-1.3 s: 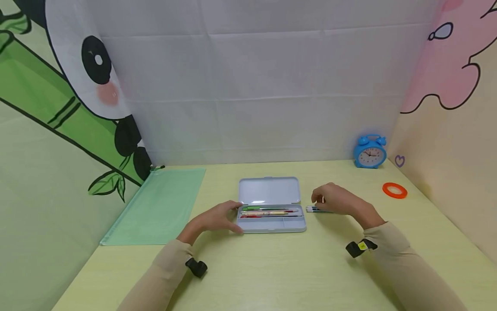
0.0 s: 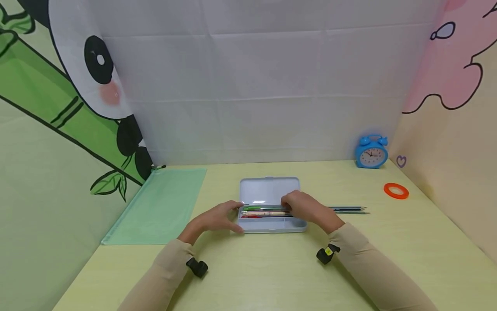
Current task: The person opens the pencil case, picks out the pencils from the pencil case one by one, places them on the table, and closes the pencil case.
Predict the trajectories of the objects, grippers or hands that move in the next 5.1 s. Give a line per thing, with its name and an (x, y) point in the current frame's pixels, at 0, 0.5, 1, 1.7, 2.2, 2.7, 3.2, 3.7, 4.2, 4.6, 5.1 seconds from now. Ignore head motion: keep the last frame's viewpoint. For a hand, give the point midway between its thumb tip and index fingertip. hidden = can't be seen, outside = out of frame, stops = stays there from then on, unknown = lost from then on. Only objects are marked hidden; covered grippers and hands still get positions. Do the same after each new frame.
red patterned pencil: (273, 211) (272, 210) (272, 209) (272, 209) (272, 209) (275, 206) (287, 203) (316, 205) (334, 207) (338, 208) (343, 211)
right hand: (279, 210) (279, 210) (274, 210) (274, 209) (277, 210) (280, 207) (291, 204) (315, 207) (333, 209) (338, 210) (347, 213)

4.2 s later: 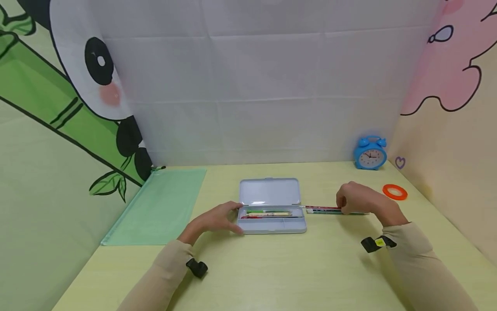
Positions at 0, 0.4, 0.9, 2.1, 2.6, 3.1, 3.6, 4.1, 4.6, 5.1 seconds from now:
red patterned pencil: (333, 208) (337, 209) (342, 212) (340, 218) (337, 217) (338, 216) (337, 215) (337, 214) (342, 214) (342, 214)
right hand: (332, 210) (337, 212) (346, 214) (338, 217) (335, 215) (335, 214) (335, 213) (335, 213) (325, 206) (305, 207)

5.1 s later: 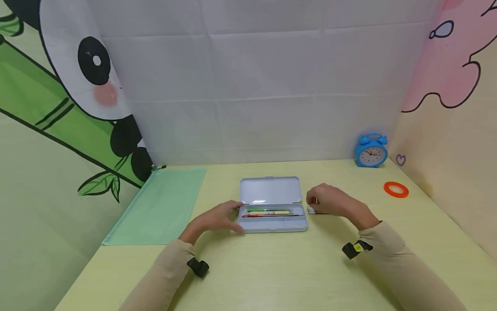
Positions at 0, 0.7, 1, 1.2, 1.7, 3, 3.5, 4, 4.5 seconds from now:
black pencil: (274, 215) (274, 215) (273, 214) (272, 214) (272, 214) (274, 212) (274, 212) (281, 209) (298, 204)
right hand: (303, 206) (281, 213) (282, 213) (283, 213) (283, 213) (281, 215) (281, 213) (289, 210) (305, 205)

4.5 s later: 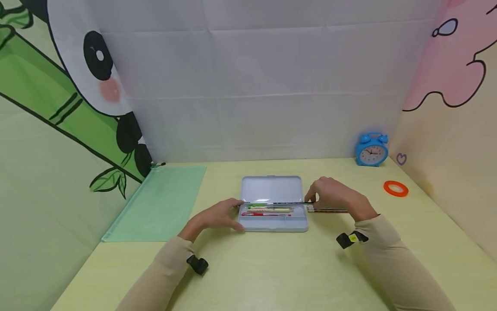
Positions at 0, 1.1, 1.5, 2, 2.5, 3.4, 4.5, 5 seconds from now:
black pencil: (297, 203) (340, 213) (342, 215) (342, 217) (341, 217) (340, 215) stops
right hand: (303, 204) (346, 213) (346, 214) (345, 216) (344, 216) stops

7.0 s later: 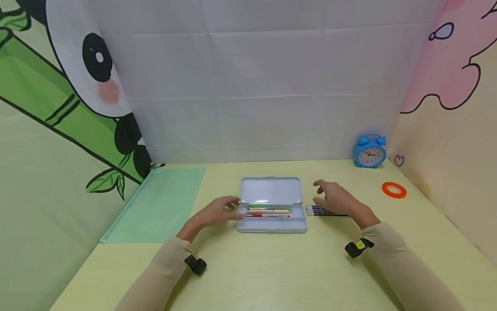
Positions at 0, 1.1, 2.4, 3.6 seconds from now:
left hand: (236, 208) (236, 216) (236, 214) (239, 219)
right hand: (306, 191) (294, 184) (287, 216) (285, 218)

